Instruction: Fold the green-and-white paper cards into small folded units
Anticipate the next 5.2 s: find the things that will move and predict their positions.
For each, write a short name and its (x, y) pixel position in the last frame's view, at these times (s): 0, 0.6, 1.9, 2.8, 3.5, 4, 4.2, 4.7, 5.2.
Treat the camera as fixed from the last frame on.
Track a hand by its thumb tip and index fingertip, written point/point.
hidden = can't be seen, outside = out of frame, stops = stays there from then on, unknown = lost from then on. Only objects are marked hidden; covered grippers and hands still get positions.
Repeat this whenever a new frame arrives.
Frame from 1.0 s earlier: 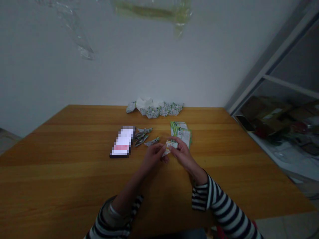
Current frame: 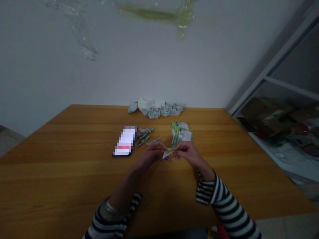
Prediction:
partly folded green-and-white paper card: (168, 153) (168, 152) (168, 144) (169, 144) (164, 146) (167, 148) (171, 146) stops
left hand: (167, 151)/(166, 150) (170, 149)/(167, 149) (166, 143)/(170, 146) (167, 144)/(170, 149) (164, 148)/(166, 147) (165, 146)/(165, 137) (170, 150)/(171, 142) (169, 149)/(170, 141) (167, 146)/(168, 142)
right hand: (174, 152)/(173, 152) (171, 149)/(168, 143) (168, 147)/(167, 138) (168, 147)/(167, 138) (164, 152)/(164, 141) (172, 144)/(169, 140) (173, 148)/(169, 141) (173, 152)/(168, 140) (171, 152)/(167, 142)

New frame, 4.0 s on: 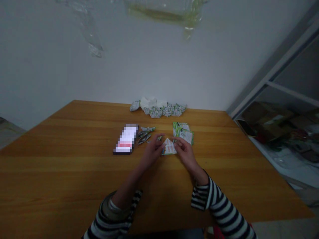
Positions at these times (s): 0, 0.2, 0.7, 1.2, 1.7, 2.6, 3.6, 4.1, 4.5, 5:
left hand: (166, 145)/(166, 136) (171, 149)/(172, 142) (171, 148)/(172, 140) (168, 145)/(170, 141) (167, 146)/(168, 142) (169, 147)/(167, 140) (170, 153)/(172, 146) (171, 150)/(172, 152) (171, 148)/(172, 158) (170, 149)/(170, 154)
right hand: (174, 144)/(170, 139) (174, 147)/(170, 140) (174, 151)/(170, 140) (172, 151)/(168, 141) (173, 146)/(173, 142) (171, 149)/(171, 140) (174, 147)/(171, 147) (171, 149)/(171, 148) (172, 151)/(170, 148) (172, 146)/(170, 149)

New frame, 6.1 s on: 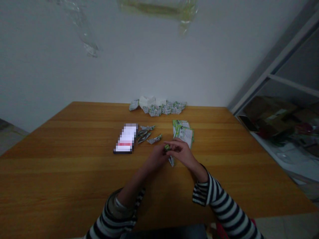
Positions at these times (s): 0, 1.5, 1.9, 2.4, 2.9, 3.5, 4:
partly folded green-and-white paper card: (169, 152) (166, 148) (164, 146) (168, 146) (169, 143) (166, 143) (170, 148)
left hand: (172, 154)/(173, 153) (164, 141)/(166, 141) (161, 139)/(164, 139) (169, 143)/(171, 141) (166, 138)/(167, 136) (165, 140)/(165, 137) (167, 149)/(171, 143)
right hand: (166, 152)/(165, 142) (172, 145)/(167, 144) (165, 147)/(166, 152) (169, 145)/(171, 148) (173, 142)/(173, 144) (174, 142)/(169, 141) (169, 146)/(171, 143)

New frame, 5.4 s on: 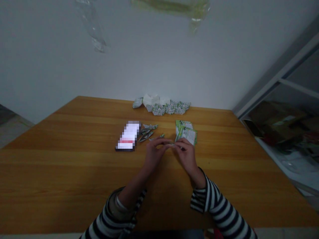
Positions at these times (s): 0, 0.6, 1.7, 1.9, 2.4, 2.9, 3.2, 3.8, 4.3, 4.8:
right hand: (174, 145)/(171, 145) (175, 143)/(172, 139) (176, 142)/(173, 138) (179, 142)/(175, 135) (175, 151)/(174, 139) (175, 149)/(172, 142) (177, 148)/(175, 143) (174, 149)/(173, 143) (176, 146)/(175, 145) (177, 143)/(176, 142)

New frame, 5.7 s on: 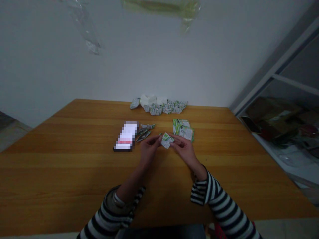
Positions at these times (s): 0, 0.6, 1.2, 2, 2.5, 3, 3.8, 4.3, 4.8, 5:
partly folded green-and-white paper card: (166, 140) (168, 142) (168, 142) (167, 142) (166, 141) (166, 142) (170, 144) (167, 145) (160, 140) (164, 146)
left hand: (163, 138)/(163, 136) (166, 141)/(165, 143) (167, 141)/(166, 143) (166, 140)/(164, 143) (165, 140)/(164, 144) (166, 140)/(162, 141) (168, 140)/(168, 149) (167, 140)/(165, 147) (159, 135)/(163, 136) (162, 137)/(167, 139)
right hand: (170, 143)/(169, 135) (174, 144)/(172, 140) (174, 140)/(174, 140) (172, 143)/(172, 141) (172, 140)/(171, 135) (171, 140)/(170, 136) (173, 139)/(172, 139) (168, 142)/(169, 137) (165, 149)/(161, 139) (171, 144)/(169, 134)

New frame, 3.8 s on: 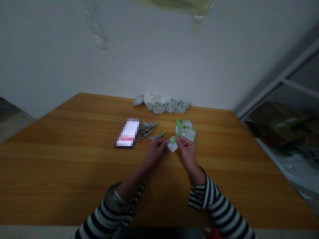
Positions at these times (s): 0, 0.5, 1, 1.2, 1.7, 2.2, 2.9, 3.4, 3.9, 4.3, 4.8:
partly folded green-and-white paper card: (172, 144) (169, 145) (162, 140) (166, 146) (167, 148) (171, 142) (171, 139) (174, 142) (174, 143) (171, 142) (168, 142)
left hand: (171, 140)/(170, 149) (169, 140)/(167, 146) (161, 134)/(165, 135) (165, 136)/(169, 139) (168, 139)/(171, 138) (172, 143)/(171, 143) (170, 139)/(168, 136) (172, 145)/(174, 142) (174, 145)/(177, 148) (172, 146)/(174, 143) (168, 139)/(166, 135)
right hand: (176, 139)/(175, 139) (171, 142)/(171, 137) (167, 149)/(163, 138) (173, 145)/(172, 134) (171, 148)/(168, 145) (175, 141)/(175, 144) (174, 140)/(176, 140) (173, 141)/(173, 138) (173, 142)/(172, 135) (171, 146)/(169, 137) (173, 144)/(169, 143)

